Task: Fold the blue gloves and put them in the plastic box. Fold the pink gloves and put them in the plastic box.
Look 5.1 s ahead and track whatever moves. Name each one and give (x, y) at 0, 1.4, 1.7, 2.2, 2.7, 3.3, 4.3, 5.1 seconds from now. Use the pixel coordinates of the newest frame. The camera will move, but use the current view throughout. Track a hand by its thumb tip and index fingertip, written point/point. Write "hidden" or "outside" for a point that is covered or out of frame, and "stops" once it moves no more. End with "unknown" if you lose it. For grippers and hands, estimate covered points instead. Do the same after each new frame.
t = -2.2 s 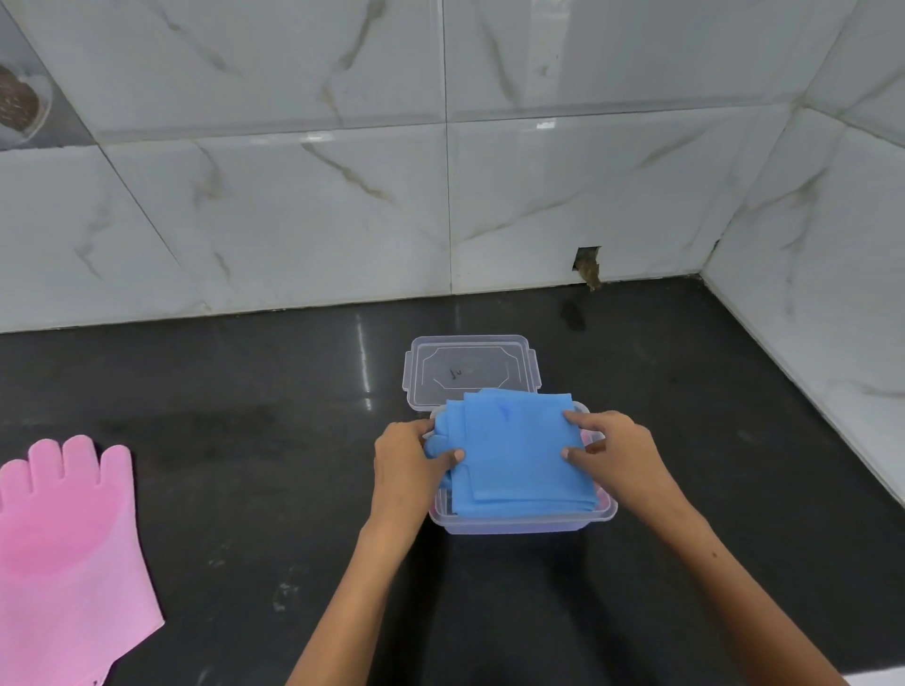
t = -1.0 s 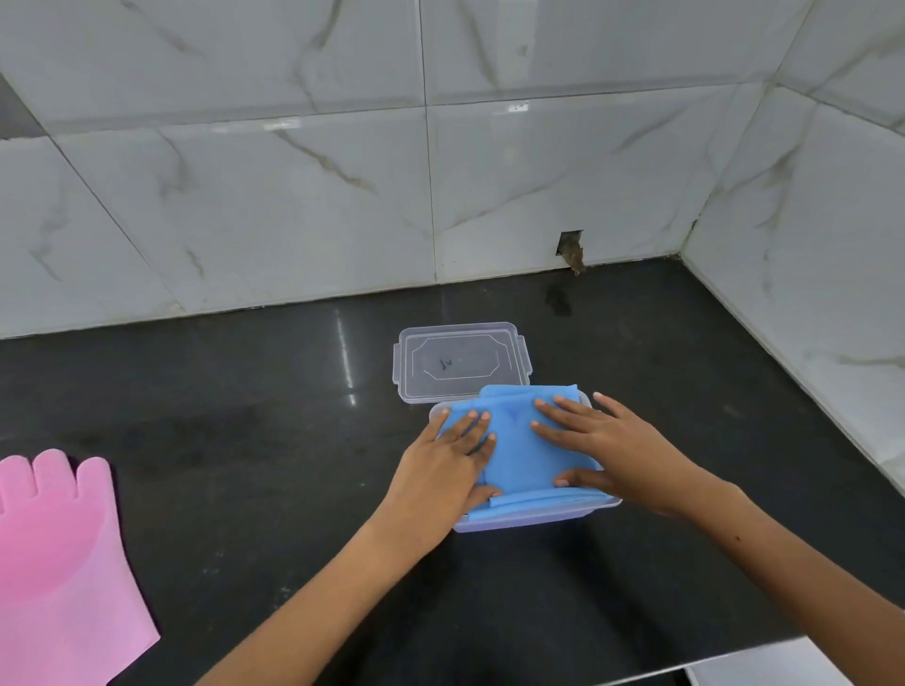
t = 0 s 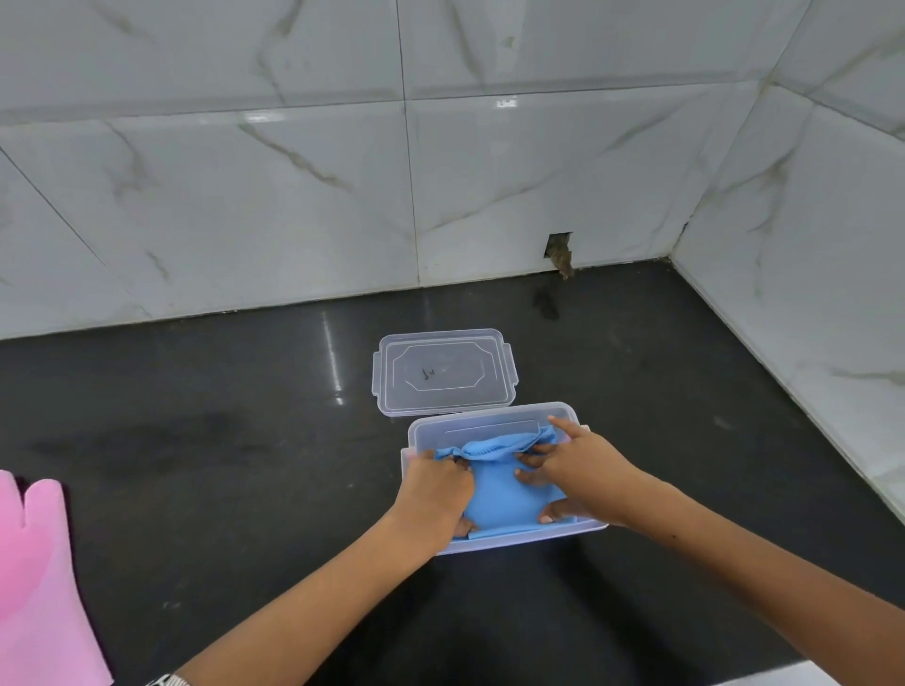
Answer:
pink rubber glove: (37, 587) (37, 587) (37, 587) (37, 587) outside (150, 576) (94, 595) (67, 594)
left hand: (471, 508)/(463, 462) (410, 437)/(418, 414) (212, 523)/(224, 497) outside outside (87, 552)/(91, 514) outside outside
right hand: (535, 507)/(511, 464) (471, 444)/(474, 424) (244, 525)/(247, 512) (58, 615)/(71, 601) (41, 601)/(68, 592) (195, 549)/(201, 545) (117, 589)/(136, 552) outside

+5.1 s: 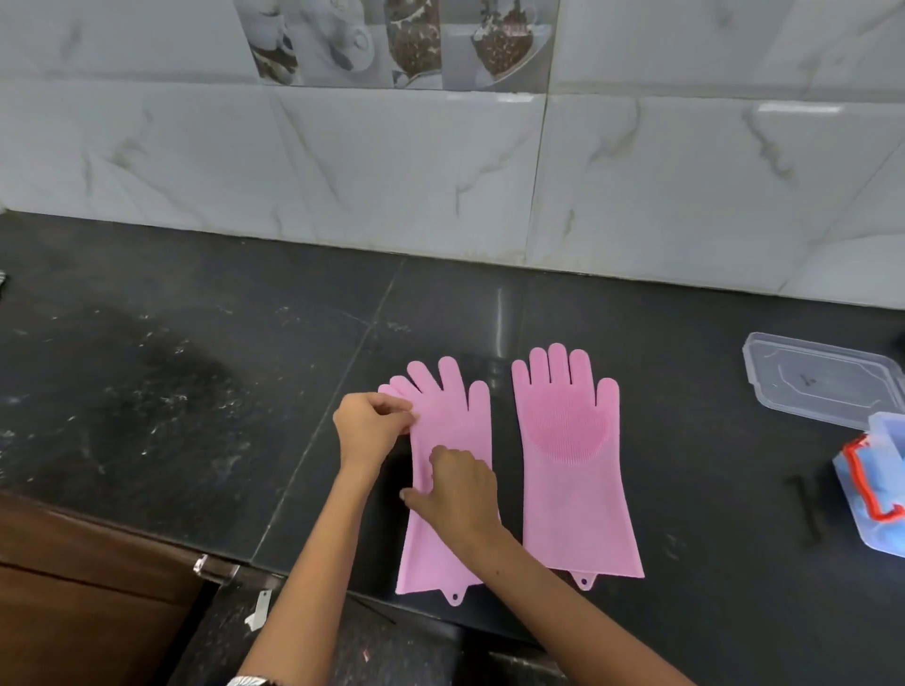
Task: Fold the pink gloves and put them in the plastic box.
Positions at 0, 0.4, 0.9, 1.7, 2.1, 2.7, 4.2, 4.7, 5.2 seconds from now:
pink rubber glove: (447, 467) (517, 467) (715, 511) (710, 488) (711, 485) (713, 486) (725, 498) (590, 458) (581, 468)
left hand: (410, 421)/(413, 410) (493, 344)/(500, 347) (737, 442)/(746, 443) (656, 485)/(653, 438) (662, 494)/(654, 435) (664, 511)/(652, 434) (706, 421)/(706, 414) (518, 439)/(520, 430) (519, 411)/(513, 402)
right hand: (398, 481)/(425, 465) (516, 437)/(521, 413) (734, 519)/(732, 502) (743, 454)/(743, 448) (743, 452)/(746, 447) (747, 481)/(745, 470) (771, 555)/(755, 534) (548, 529)/(542, 514) (621, 429)/(628, 430)

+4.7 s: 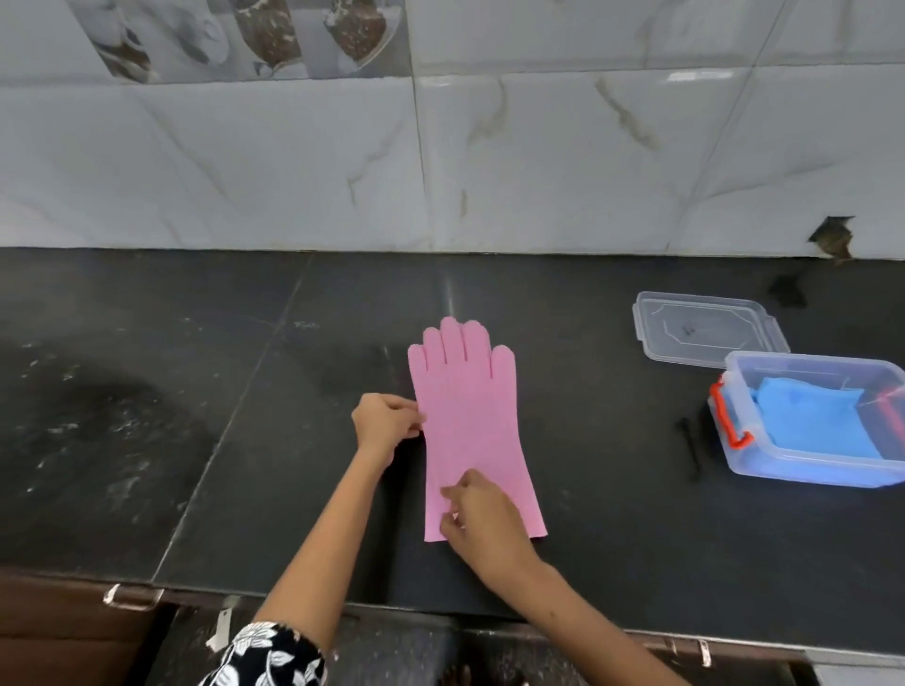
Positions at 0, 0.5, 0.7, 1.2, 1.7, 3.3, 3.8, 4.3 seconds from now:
pink rubber glove: (430, 467) (430, 467) (430, 467) (466, 432) stops
left hand: (422, 421)/(422, 411) (422, 393)/(418, 385) (424, 390)/(417, 377) (429, 383)/(425, 368) (437, 397)/(427, 398) (404, 472)/(433, 452) unknown
right hand: (445, 502)/(443, 488) (516, 398)/(525, 397) (508, 371)/(513, 382) (520, 370)/(520, 376) (512, 410)/(520, 414) (528, 448)/(507, 442) (529, 449)/(512, 441) (529, 451)/(517, 446)

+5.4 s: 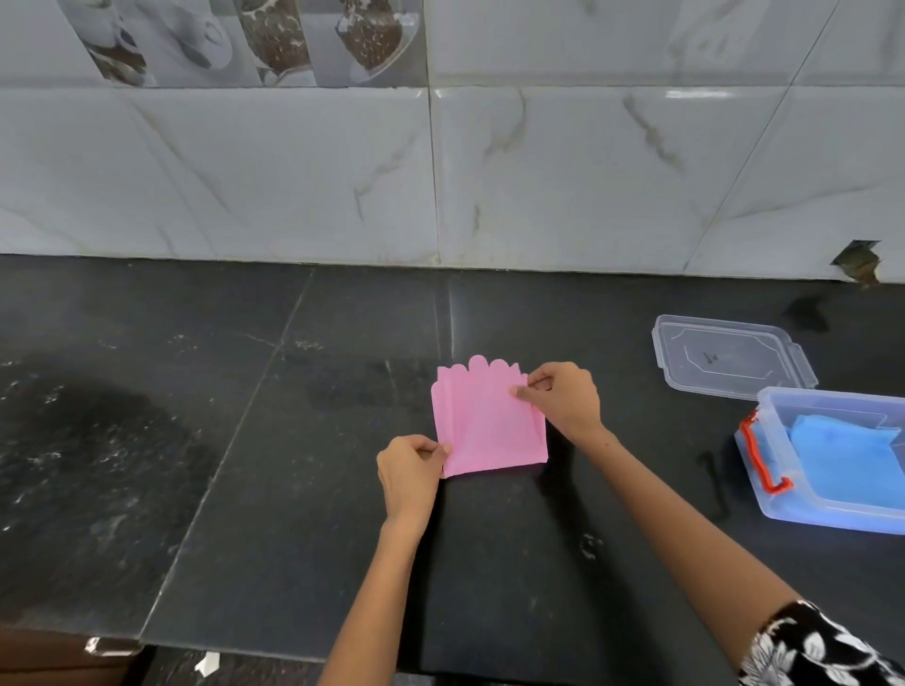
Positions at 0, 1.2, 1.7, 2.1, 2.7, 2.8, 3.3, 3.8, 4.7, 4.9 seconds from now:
pink rubber glove: (489, 420) (497, 437) (495, 436) (487, 437) (494, 436) (493, 438) (549, 433) (540, 431) (549, 434) (549, 434)
pink rubber glove: (489, 420) (497, 437) (495, 436) (487, 437) (494, 436) (493, 438) (549, 433) (540, 431) (549, 434) (549, 434)
left hand: (446, 447)/(451, 458) (441, 456)/(446, 481) (437, 454)/(443, 479) (437, 452)/(440, 454) (479, 421)/(502, 392) (480, 424)/(502, 393) (546, 449)/(501, 439) (525, 442)/(527, 398) (484, 420)/(482, 438) (489, 412)/(485, 408)
right hand: (513, 386)/(527, 386) (536, 442)/(552, 457) (538, 458)/(546, 439) (493, 461)/(489, 417) (487, 499)/(485, 451) (502, 491)/(483, 450) (622, 434)/(584, 418) (549, 447)/(557, 404) (593, 435)/(598, 402) (594, 435)/(597, 401)

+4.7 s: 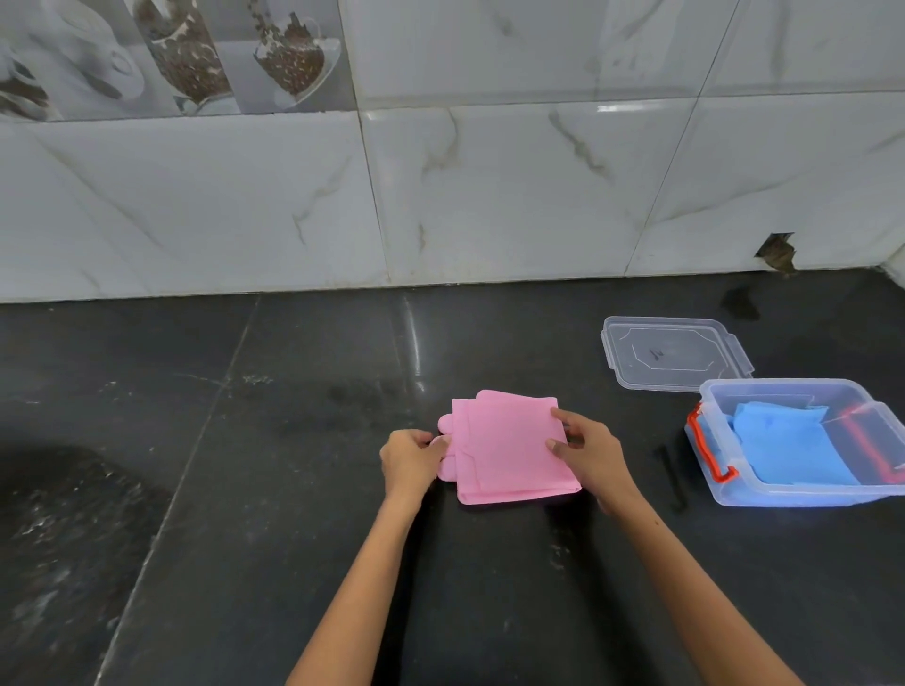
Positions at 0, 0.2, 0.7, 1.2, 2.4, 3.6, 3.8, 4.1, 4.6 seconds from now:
pink rubber glove: (509, 447) (509, 447) (510, 450) (517, 446) (845, 433) (829, 433) (810, 435) (792, 439) (797, 434)
pink rubber glove: (509, 447) (509, 447) (510, 450) (517, 446) (845, 433) (829, 433) (810, 435) (792, 439) (797, 434)
left hand: (444, 440)/(443, 459) (448, 431)/(444, 427) (450, 434)/(446, 427) (451, 422)/(445, 415) (766, 401)/(746, 395) (819, 439)/(803, 391) (791, 458)/(768, 398) (763, 462)/(749, 399) (770, 420)/(749, 402)
right hand: (552, 443)/(554, 410) (553, 444)/(553, 409) (553, 450)/(558, 412) (561, 440)/(567, 399) (890, 424)/(878, 380) (846, 459)/(818, 397) (839, 467)/(807, 402) (831, 474)/(795, 409) (837, 459)/(806, 409)

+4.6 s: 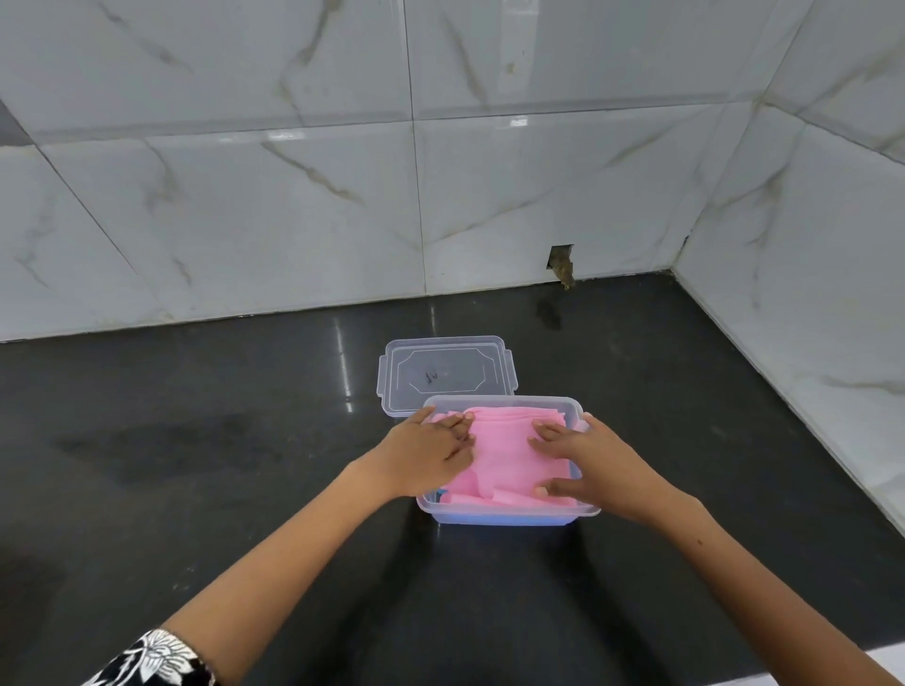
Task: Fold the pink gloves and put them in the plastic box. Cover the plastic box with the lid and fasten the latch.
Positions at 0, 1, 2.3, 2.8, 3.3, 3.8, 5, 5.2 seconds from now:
pink rubber glove: (505, 458) (509, 473) stops
pink rubber glove: (505, 458) (509, 473) stops
clear plastic lid: (447, 373) (447, 373) (456, 372) (471, 345) (508, 468) stops
left hand: (475, 448)/(479, 426) (476, 500)/(471, 435) (374, 412)/(390, 378) (363, 326)/(360, 313) (433, 451)/(434, 439) (434, 485)/(425, 470) (425, 469)/(423, 500) (423, 472)/(411, 507)
right hand: (532, 483)/(524, 430) (535, 507)/(537, 448) (536, 393)/(516, 368) (567, 332)/(567, 330) (583, 435)/(584, 447) (581, 471)/(584, 456) (581, 469)/(598, 473) (582, 465)/(607, 480)

